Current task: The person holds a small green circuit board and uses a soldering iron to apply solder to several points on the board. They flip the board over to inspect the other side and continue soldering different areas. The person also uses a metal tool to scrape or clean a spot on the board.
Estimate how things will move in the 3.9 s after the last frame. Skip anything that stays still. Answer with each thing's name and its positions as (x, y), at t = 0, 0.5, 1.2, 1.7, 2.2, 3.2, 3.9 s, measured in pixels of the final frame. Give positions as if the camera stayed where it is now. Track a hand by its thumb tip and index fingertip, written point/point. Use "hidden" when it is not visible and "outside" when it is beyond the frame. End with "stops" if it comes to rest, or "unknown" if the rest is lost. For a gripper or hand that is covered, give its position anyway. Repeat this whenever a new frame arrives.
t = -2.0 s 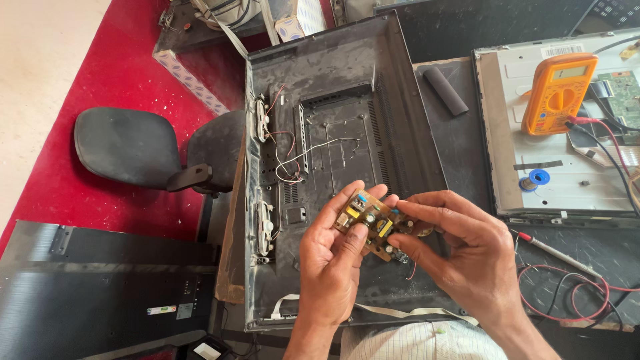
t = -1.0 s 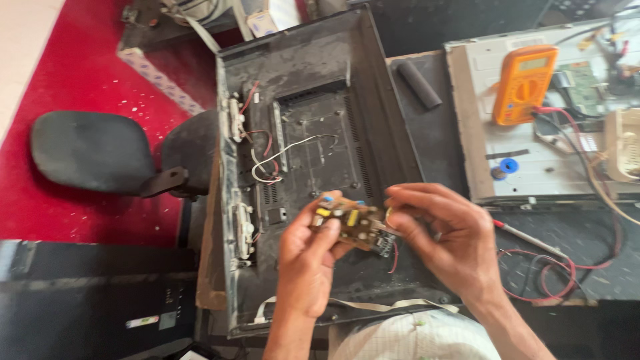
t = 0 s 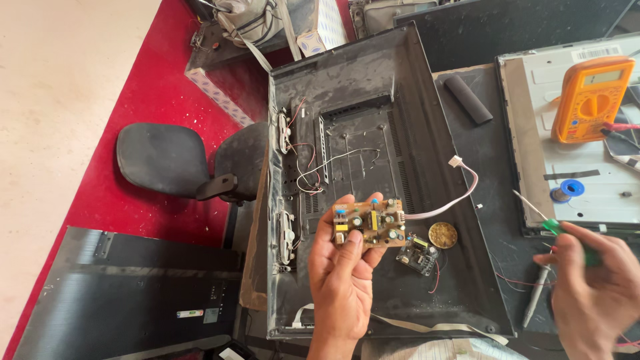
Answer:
small green and brown circuit board with white cable: (368, 223) (376, 227) (377, 227) (374, 231) (370, 236) (369, 241) (367, 246)
green-handled screwdriver: (558, 229) (446, 255) (433, 250) (429, 252) (426, 256) (426, 260) (424, 266)
left hand: (355, 233)/(350, 199) (366, 242)/(355, 203) (368, 243)/(357, 204) (370, 247)/(355, 209) (368, 253)/(350, 213) (366, 256)/(350, 219) (364, 262)/(348, 223)
right hand: (563, 236)/(558, 230) (454, 262)/(454, 249) (444, 259)/(443, 247) (442, 261)/(438, 244) (438, 265)/(436, 248) (443, 267)/(440, 249) (441, 273)/(438, 256)

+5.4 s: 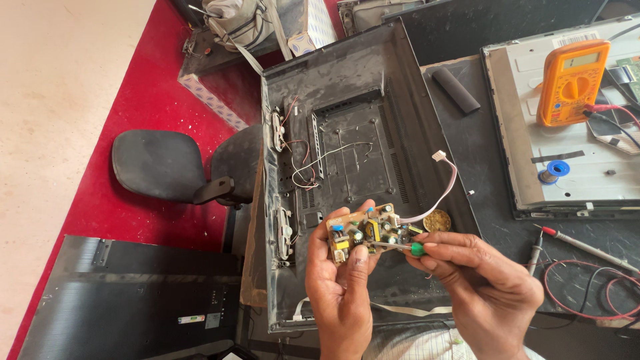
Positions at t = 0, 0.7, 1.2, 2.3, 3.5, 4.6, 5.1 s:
green-handled screwdriver: (417, 249) (417, 246) (426, 257) (417, 260) (409, 261) (422, 264) (452, 253)
left hand: (360, 248)/(344, 213) (360, 245)/(346, 209) (360, 248)/(344, 212) (358, 252)/(344, 215) (357, 251)/(343, 216) (338, 246)/(335, 211) (350, 243)/(343, 213)
right hand: (431, 256)/(429, 246) (429, 249)/(429, 238) (437, 260)/(445, 250) (433, 267)/(432, 256) (416, 270)/(420, 257) (434, 270)/(438, 259) (465, 257)/(468, 241)

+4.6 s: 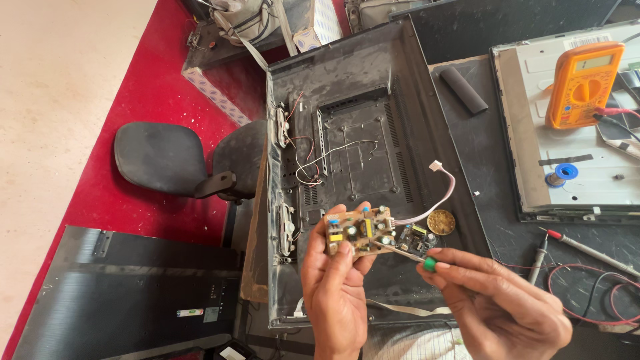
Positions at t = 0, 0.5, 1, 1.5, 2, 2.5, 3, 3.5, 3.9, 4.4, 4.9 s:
small green and brown circuit board with white cable: (360, 231) (362, 232) (367, 228) (384, 213) (394, 218) (393, 216) (393, 213) (392, 213) (390, 214) (382, 218) (391, 232)
green-handled screwdriver: (429, 264) (459, 254) (473, 267) (443, 253) (449, 244) (448, 242) (445, 239) (445, 238) (447, 241) (444, 249) (491, 241)
left hand: (344, 243)/(341, 209) (356, 241)/(349, 211) (372, 236)/(354, 202) (399, 248)/(406, 225) (371, 238)/(363, 209) (376, 238)/(366, 213) (374, 237)/(366, 218) (374, 237)/(366, 218) (371, 237)/(363, 217) (374, 231)/(361, 214) (387, 237)/(376, 229)
right hand: (440, 271)/(446, 259) (471, 258)/(475, 242) (489, 224)/(461, 238) (417, 244)/(405, 229) (416, 241)/(402, 227) (413, 238)/(400, 224) (411, 233)/(397, 219) (410, 233)/(396, 220) (408, 237)/(395, 220) (402, 244)/(397, 225) (464, 240)/(471, 211)

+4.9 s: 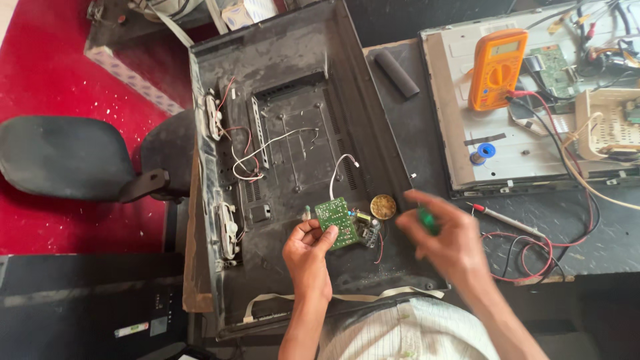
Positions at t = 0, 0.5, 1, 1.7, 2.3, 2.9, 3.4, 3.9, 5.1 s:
small green and brown circuit board with white cable: (337, 222) (336, 222) (360, 221) (357, 220) (339, 227) stops
green-handled screwdriver: (428, 221) (442, 203) (448, 208) stops
blue solder wire spool: (483, 153) (483, 153) (483, 153) (483, 153) (483, 153) (483, 153) (484, 156) (336, 267) (317, 249)
yellow soldering iron: hidden hidden hidden hidden outside hidden hidden hidden (367, 215)
left hand: (333, 228)/(321, 220) (336, 228)/(322, 221) (356, 232)/(347, 218) (352, 231)/(342, 218) (348, 220)/(336, 210) (464, 188)/(463, 146) (493, 161)/(492, 145) (355, 265)/(350, 257) (327, 254)/(316, 228)
right hand: (404, 224)/(409, 195) (433, 199)/(432, 177) (373, 220)/(372, 204) (383, 222)/(381, 203) outside outside outside unknown

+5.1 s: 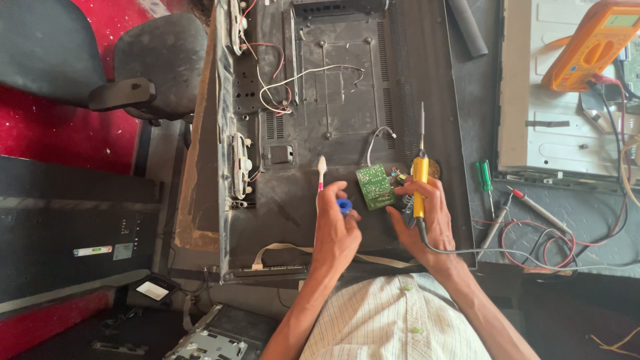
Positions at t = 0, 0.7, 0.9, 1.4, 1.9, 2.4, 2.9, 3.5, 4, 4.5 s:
blue solder wire spool: (343, 206) (360, 229) (360, 226) (412, 165) (403, 168) (348, 215) (350, 214) (354, 212) stops
yellow soldering iron: (420, 180) (431, 190) (436, 189) (551, 188) (546, 200) (492, 230) (475, 227) (469, 221) stops
left hand: (353, 214)/(346, 183) (384, 230)/(375, 230) (384, 223)/(380, 225) (413, 164)/(412, 165) (407, 165)/(405, 165) (363, 207)/(358, 204) stops
right hand: (389, 210)/(410, 184) (396, 221)/(429, 205) (400, 219)/(436, 202) (489, 204)/(541, 209) (526, 216)/(546, 212) (505, 228)/(501, 227) (489, 220)/(481, 225) (482, 212)/(475, 218) stops

